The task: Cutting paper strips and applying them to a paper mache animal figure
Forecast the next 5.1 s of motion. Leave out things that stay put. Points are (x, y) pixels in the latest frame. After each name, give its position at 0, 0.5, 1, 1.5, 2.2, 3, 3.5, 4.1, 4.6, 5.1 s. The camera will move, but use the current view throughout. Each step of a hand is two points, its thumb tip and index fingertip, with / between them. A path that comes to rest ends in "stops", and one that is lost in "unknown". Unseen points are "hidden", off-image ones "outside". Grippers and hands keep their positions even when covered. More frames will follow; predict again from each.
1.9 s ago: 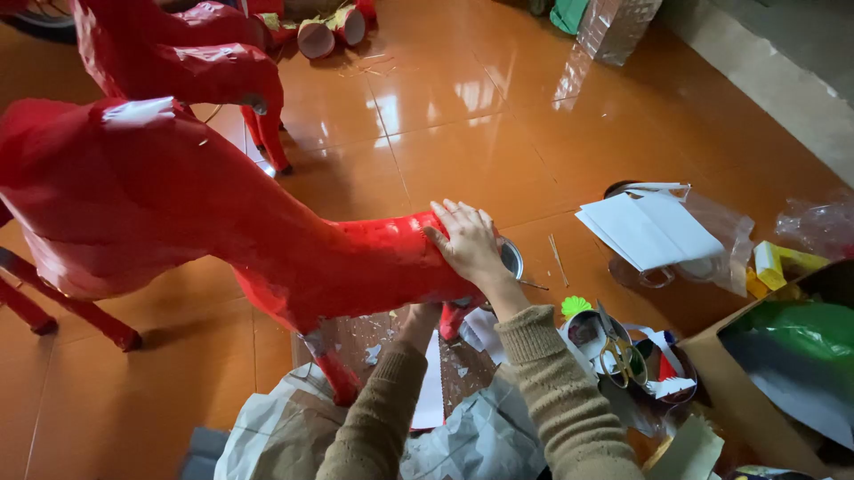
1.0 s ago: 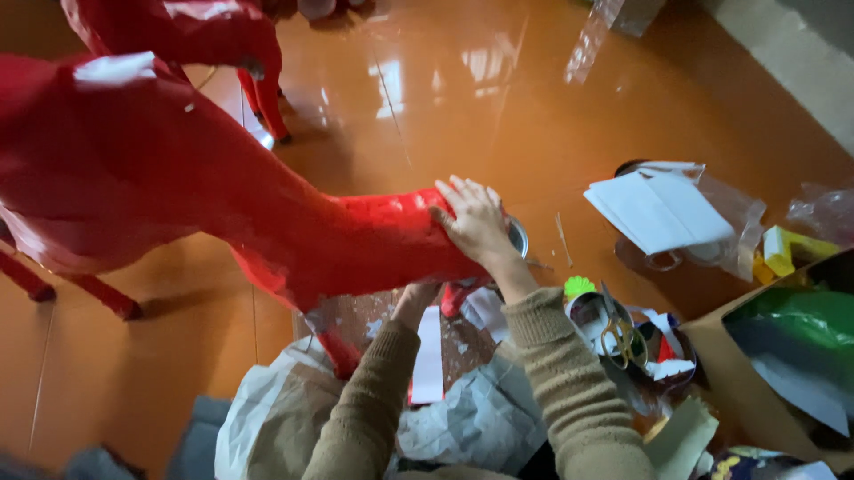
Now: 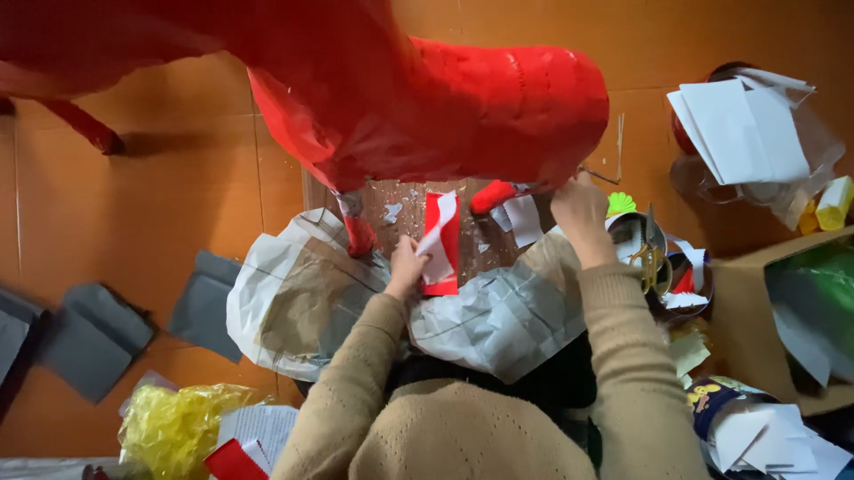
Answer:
red paper strip with white back: (438, 237) (411, 234) (410, 229) (410, 233) (410, 229) (433, 236) (405, 247) (358, 201) (378, 184) (313, 199)
thin glue brush: (590, 172) (561, 207) (460, 244) (415, 216) (442, 212) (574, 214) (584, 181) stops
left hand: (431, 256)/(417, 247) (413, 247)/(405, 230) (404, 251)/(395, 239) (403, 250)/(396, 251) (418, 248)/(419, 241) (422, 227)/(428, 228) (381, 242)/(400, 257) (376, 208)/(339, 180) (385, 195)/(368, 194) (371, 201)/(358, 187)
right hand: (557, 191)/(557, 188) (571, 208)/(569, 198) (507, 273)/(496, 260) (446, 246)/(432, 227) (466, 242)/(457, 223) (586, 237)/(583, 225) (408, 225)/(386, 208) (361, 172)/(370, 178) (394, 182)/(391, 172) (348, 190)/(355, 177)

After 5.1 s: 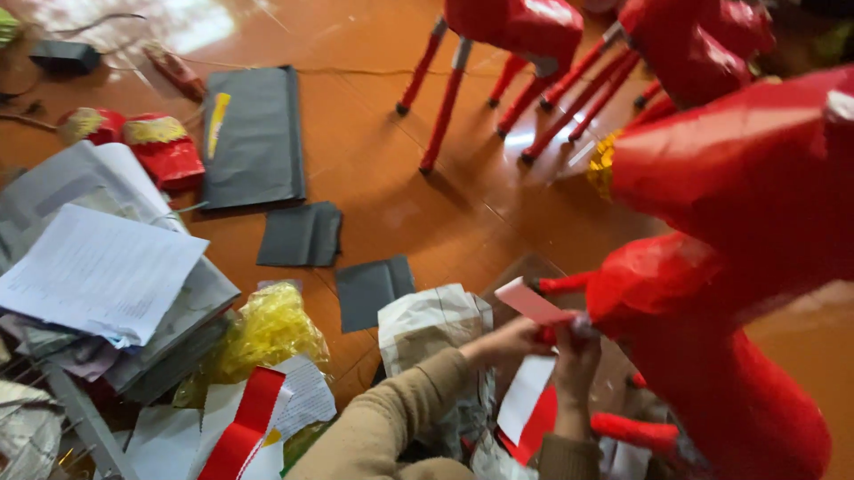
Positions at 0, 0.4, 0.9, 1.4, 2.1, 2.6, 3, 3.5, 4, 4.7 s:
red paper strip with white back: (536, 305) (551, 336) (579, 349) (574, 331) (572, 320) stops
left hand: (569, 344)/(567, 327) (539, 347)/(541, 340) (573, 345)/(568, 310) (576, 341)/(563, 328) (572, 351)/(565, 336) (574, 316)/(575, 309) (580, 333)/(589, 313) (589, 353)/(608, 321) (611, 354)/(601, 343) (577, 334)/(583, 309)
right hand: (559, 322)/(569, 320) (538, 337)/(590, 336) (575, 357)/(577, 355) (593, 348)/(594, 348) (579, 321)/(579, 322) (570, 322)/(578, 316) (551, 324)/(556, 308) (575, 333)/(564, 309) (514, 337)/(515, 328) outside

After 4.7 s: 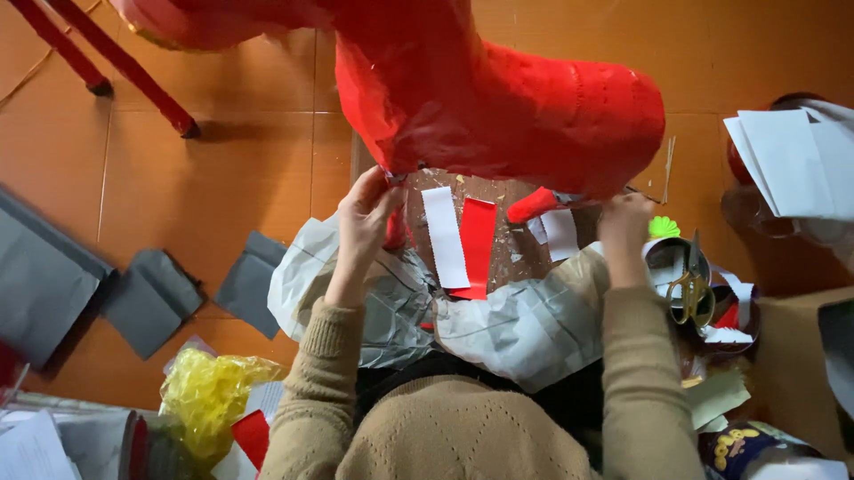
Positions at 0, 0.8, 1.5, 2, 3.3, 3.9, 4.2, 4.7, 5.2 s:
large red paper mache horse: (451, 100) (451, 100) (451, 100) (451, 100) (452, 89) (454, 89) (467, 88) (456, 86) (454, 85)
thin glue brush: (632, 191) (658, 220) (423, 236) (620, 225) (642, 192) stops
left hand: (405, 189)/(391, 162) (400, 174)/(395, 160) (388, 191)/(395, 166) (411, 184)/(397, 168) (400, 170)/(412, 185) stops
right hand: (596, 211)/(601, 202) (638, 269)/(632, 259) (462, 275)/(454, 261) (618, 259)/(622, 244) (447, 7)/outside (447, 54)/outside (489, 25)/outside (437, 70)/outside (423, 7)/outside

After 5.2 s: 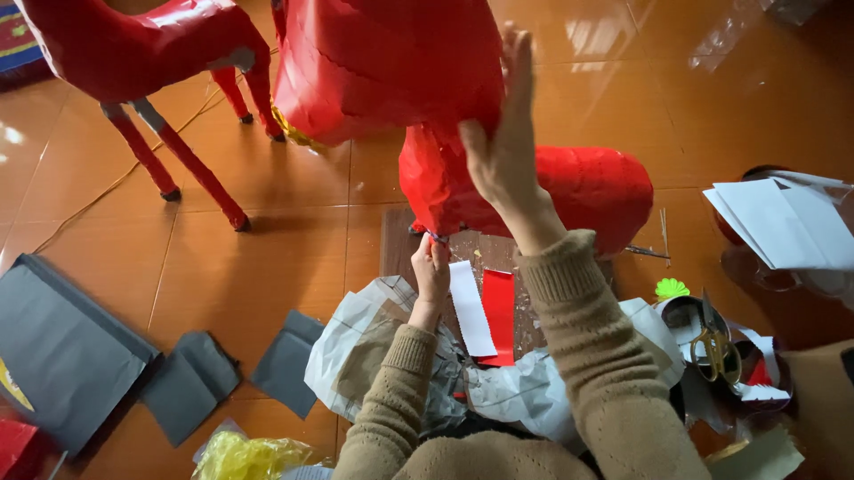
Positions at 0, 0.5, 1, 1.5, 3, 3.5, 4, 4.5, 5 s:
large red paper mache horse: (483, 167) (481, 172) (483, 167) (489, 186) (493, 170) stops
gold-handled scissors: (711, 343) (711, 343) (711, 343) hidden (724, 334) (727, 329) (653, 425) (648, 425) (645, 418)
short paper piece with serrated edge: (567, 288) (567, 288) (567, 288) (567, 288) (580, 282) (624, 299) (608, 314) (639, 361) (620, 382)
left hand: (434, 241)/(444, 252) (436, 242)/(445, 253) (441, 247)/(448, 253) (452, 274)/(421, 241) (583, 305)/(585, 301) (599, 305)/(593, 310) (587, 330)/(583, 320) (612, 372)/(598, 363) (606, 388)/(592, 373)
right hand: (469, 116)/(530, 43) (442, 158)/(535, 71) (447, 154)/(519, 86) (591, 267)/(607, 215) (709, 369)/(721, 347) (718, 364)/(728, 335) (631, 442)/(630, 414) (615, 446)/(624, 416) (616, 440)/(625, 420)

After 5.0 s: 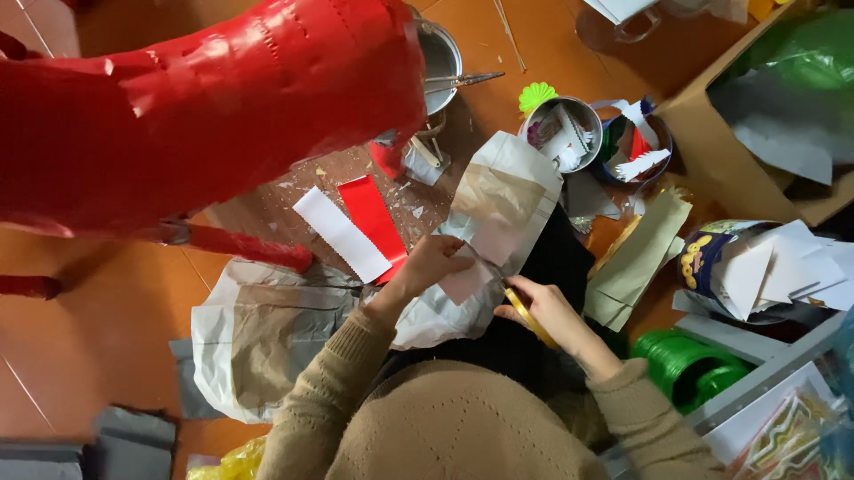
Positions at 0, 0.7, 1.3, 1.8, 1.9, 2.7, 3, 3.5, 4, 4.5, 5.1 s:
thin glue brush: (456, 80) (456, 80) (439, 102) (462, 122) (427, 188) (366, 280) (380, 256) (422, 272) (425, 269) (433, 127) (410, 145)
gold-handled scissors: (507, 288) (579, 141) (571, 149) stops
short paper piece with serrated edge: (467, 273) (360, 283) (321, 293) (277, 272) (281, 269) (269, 283) (288, 279) (352, 253) (360, 245) (325, 258) (187, 245)
small white paper offcut: (495, 241) (441, 209) stops
left hand: (475, 266)/(465, 251) (359, 272)/(362, 251) (330, 275)/(335, 261) (310, 271)/(291, 231) (316, 272)/(297, 226) (268, 278)/(277, 238) (285, 276)/(303, 236) (363, 268)/(358, 220) (362, 267)/(355, 208) (316, 267)/(317, 222) (215, 290)/(143, 279)
right hand: (498, 312)/(504, 284) (534, 114)/(531, 103) (449, 128)/(445, 114) (501, 170)/(486, 163) (488, 213)/(469, 205) (450, 281)/(429, 266) (458, 267)/(441, 256) (473, 276)/(457, 264) (487, 276)/(471, 266) (450, 141)/(443, 116) (211, 238)/(221, 233)

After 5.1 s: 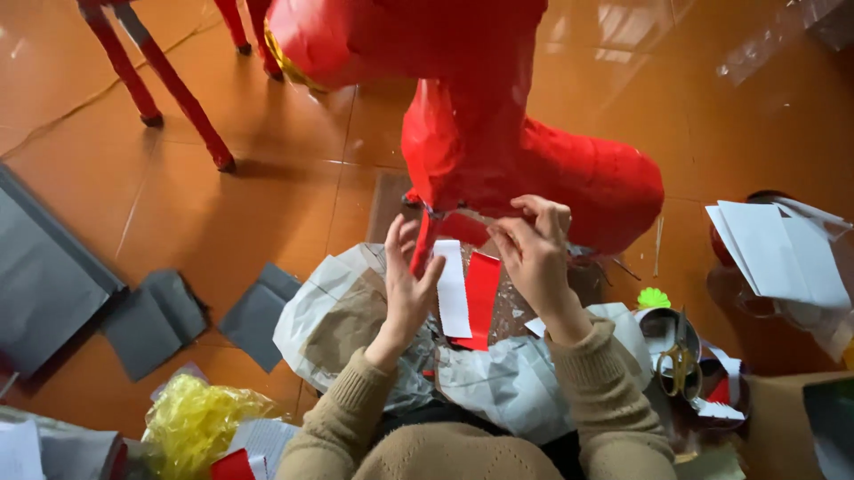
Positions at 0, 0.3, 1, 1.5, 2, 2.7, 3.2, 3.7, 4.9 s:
short paper piece with serrated edge: (478, 219) (476, 197) (476, 191) (471, 192) (480, 192) (477, 194) stops
left hand: (446, 255)/(402, 214) (464, 214)/(391, 174) (461, 207)/(402, 172) (451, 214)/(413, 175) (448, 212)/(409, 171) (448, 213)/(434, 193) (448, 214)/(437, 200) (448, 236)/(434, 211) (438, 246)/(430, 212)
right hand: (492, 225)/(502, 228) (488, 201)/(506, 204) (499, 203)/(505, 205) (465, 210)/(453, 200) (498, 212)/(503, 198) (510, 231)/(495, 224) (474, 236)/(464, 233) (465, 231)/(447, 224) (434, 232)/(422, 230)

